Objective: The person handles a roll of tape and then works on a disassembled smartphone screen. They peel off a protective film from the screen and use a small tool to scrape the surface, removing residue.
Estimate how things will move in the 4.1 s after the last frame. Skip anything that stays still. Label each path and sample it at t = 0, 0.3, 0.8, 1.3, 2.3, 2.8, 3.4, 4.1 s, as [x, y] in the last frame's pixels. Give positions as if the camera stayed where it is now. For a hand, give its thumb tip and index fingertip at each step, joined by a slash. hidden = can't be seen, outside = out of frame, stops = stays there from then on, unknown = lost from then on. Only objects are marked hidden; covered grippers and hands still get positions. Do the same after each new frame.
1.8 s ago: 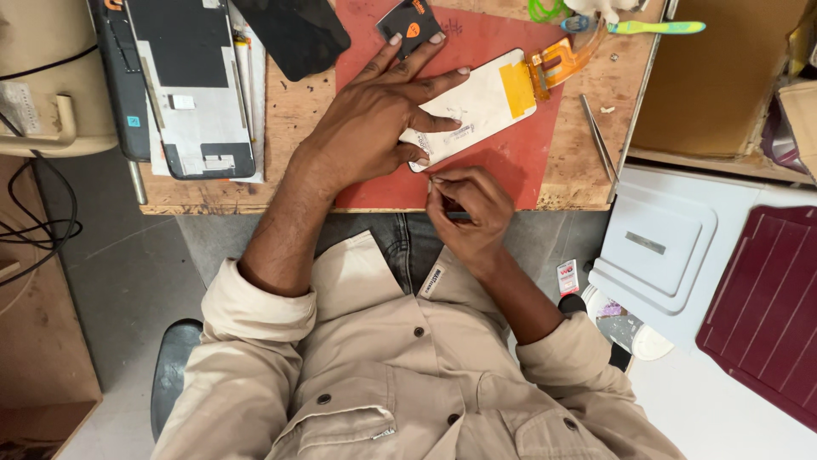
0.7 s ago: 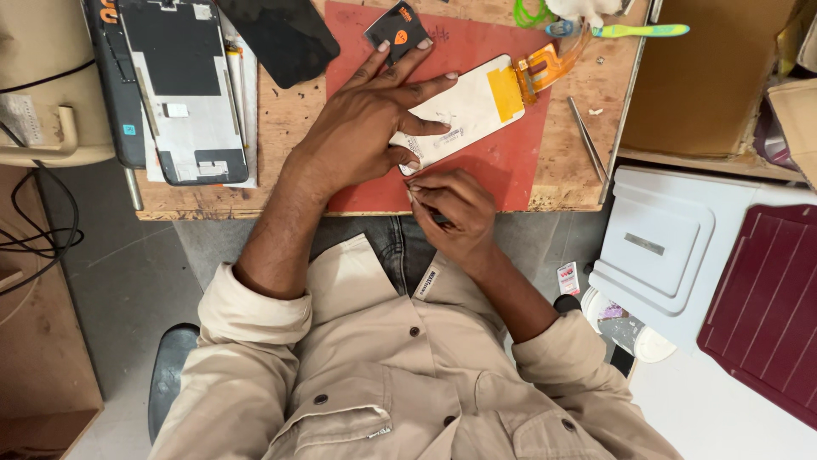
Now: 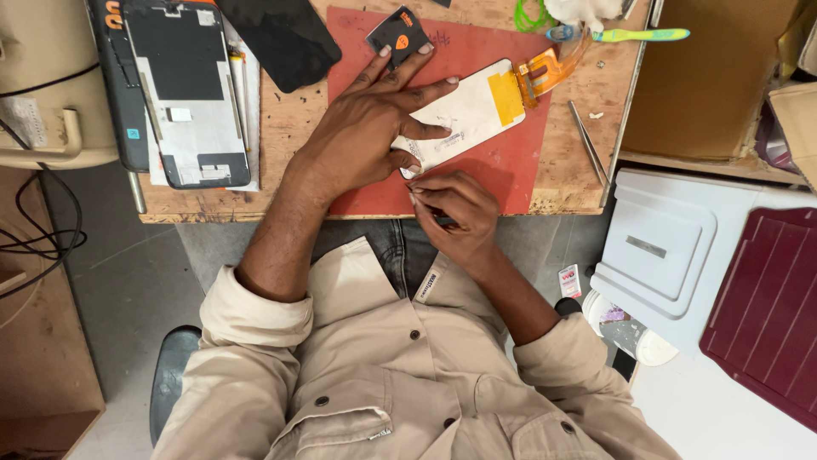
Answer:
small thin scraping tool: [417, 195] [421, 191] [427, 188] [432, 188] [428, 189] [435, 187] [438, 187] [442, 189]
right hand: [419, 194]/[423, 192] [422, 190]/[426, 185] [425, 187]/[430, 184] [426, 186]/[434, 185] [427, 189]/[433, 184] [429, 186]/[437, 184] stops

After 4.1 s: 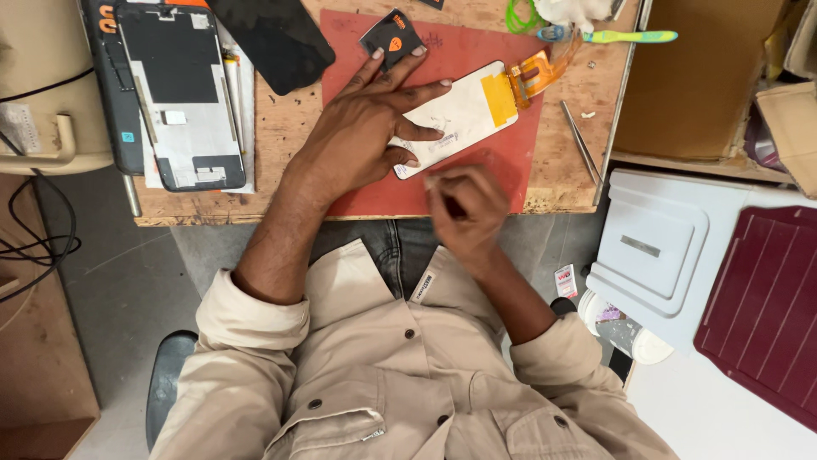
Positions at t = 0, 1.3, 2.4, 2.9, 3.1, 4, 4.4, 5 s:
small thin scraping tool: [438, 189] [424, 189] [422, 194] [411, 199] [422, 194] [432, 183] [419, 195] [419, 192]
small black card with orange logo: [393, 40] [393, 40] [393, 40] [393, 40] [393, 40] [399, 52] [403, 56] [403, 59]
left hand: [410, 168]/[440, 141] [408, 171]/[436, 143] [410, 170]/[436, 143] [407, 171]/[437, 143] [409, 170]/[437, 143] [414, 186]/[403, 177] [404, 170]/[441, 128] [406, 169]/[440, 129]
right hand: [428, 183]/[436, 186] [422, 186]/[427, 188] [420, 190]/[422, 187] [411, 196]/[413, 193] [420, 190]/[424, 188] [432, 184]/[437, 180] [415, 190]/[420, 187] [416, 188]/[423, 187]

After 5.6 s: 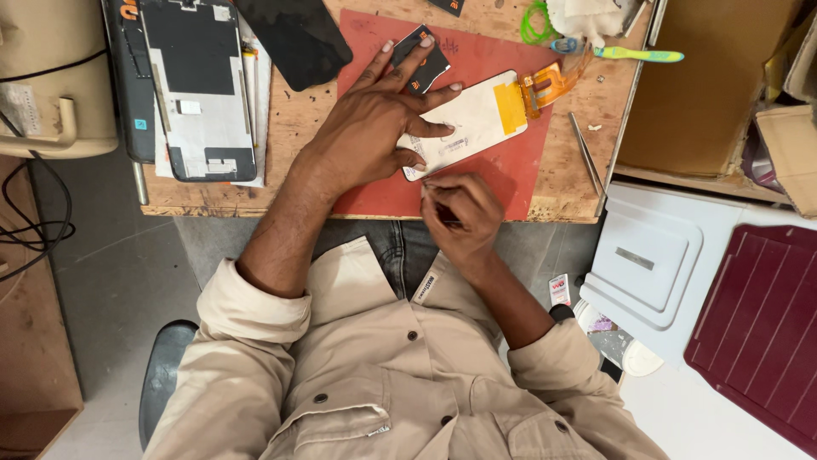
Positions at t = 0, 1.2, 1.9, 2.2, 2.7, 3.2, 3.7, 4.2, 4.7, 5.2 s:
small thin scraping tool: [431, 195] [442, 193] [468, 178] [486, 170] [472, 175] [520, 145] [526, 146] [541, 142] stops
right hand: [425, 191]/[434, 191] [443, 183]/[451, 187] [464, 171]/[470, 177] [486, 169]/[484, 169] [476, 161]/[487, 173] [509, 143]/[516, 152] [522, 139]/[527, 142] [537, 136]/[544, 133] [535, 137]/[541, 138] [536, 138]/[541, 142]

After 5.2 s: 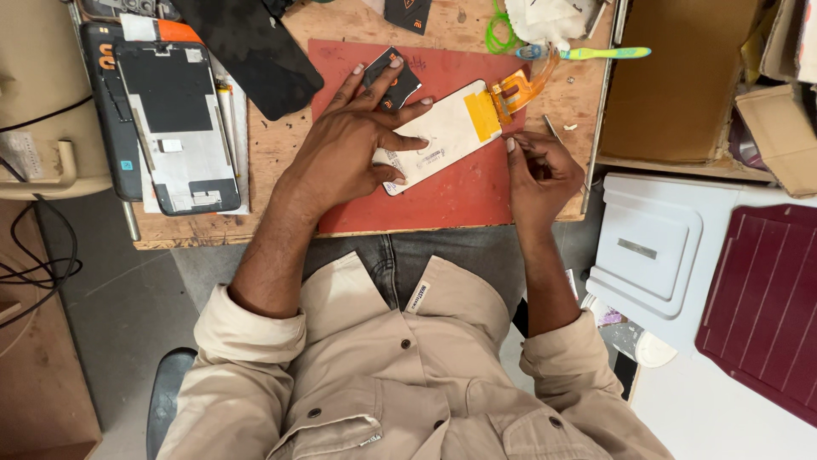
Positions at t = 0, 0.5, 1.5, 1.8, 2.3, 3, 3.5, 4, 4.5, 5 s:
small thin scraping tool: [516, 142] [508, 149] [510, 146] [510, 145] [474, 168] hidden hidden [511, 149] [512, 143] [513, 142]
left hand: [401, 185]/[426, 151] [399, 185]/[425, 150] [400, 187]/[424, 151] [398, 186]/[424, 152] [399, 185]/[425, 151] [401, 183]/[427, 150] [371, 166]/[423, 149] [386, 168]/[423, 150] stops
right hand: [512, 141]/[517, 144] [499, 147]/[504, 150] [508, 143]/[512, 146] [505, 142]/[510, 150] [471, 161]/[473, 170] [450, 191]/[447, 183] [405, 239]/[407, 232] [506, 147]/[510, 145] [506, 141]/[508, 137] [510, 139]/[511, 138]

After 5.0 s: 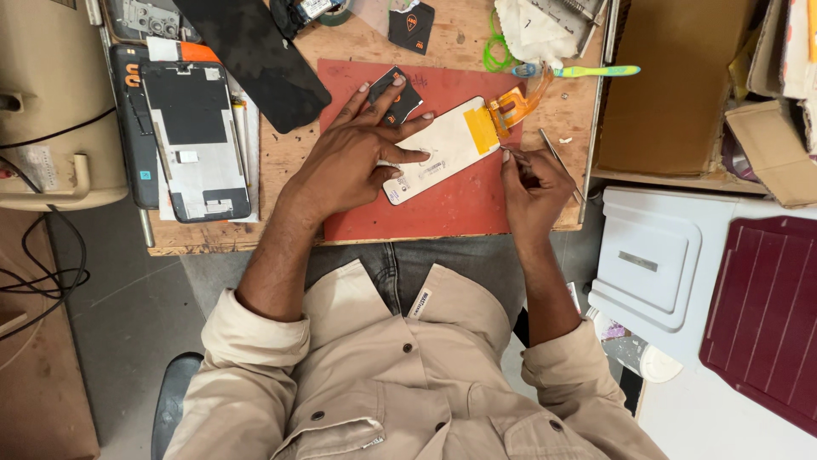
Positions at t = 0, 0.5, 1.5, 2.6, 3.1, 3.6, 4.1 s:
small thin scraping tool: [512, 156] [494, 167] [453, 193] [506, 162] [499, 165] [397, 217] [474, 191]
left hand: [397, 179]/[428, 162] [398, 180]/[427, 163] [397, 180]/[426, 160] [399, 181]/[425, 163] [398, 180]/[426, 162] [397, 179]/[423, 161] [435, 190]/[413, 124]
right hand: [509, 153]/[510, 152] [487, 166]/[492, 168] [448, 190]/[451, 185] [502, 160]/[503, 160] [492, 163]/[495, 168] [395, 216]/[397, 210] [470, 192]/[473, 191]

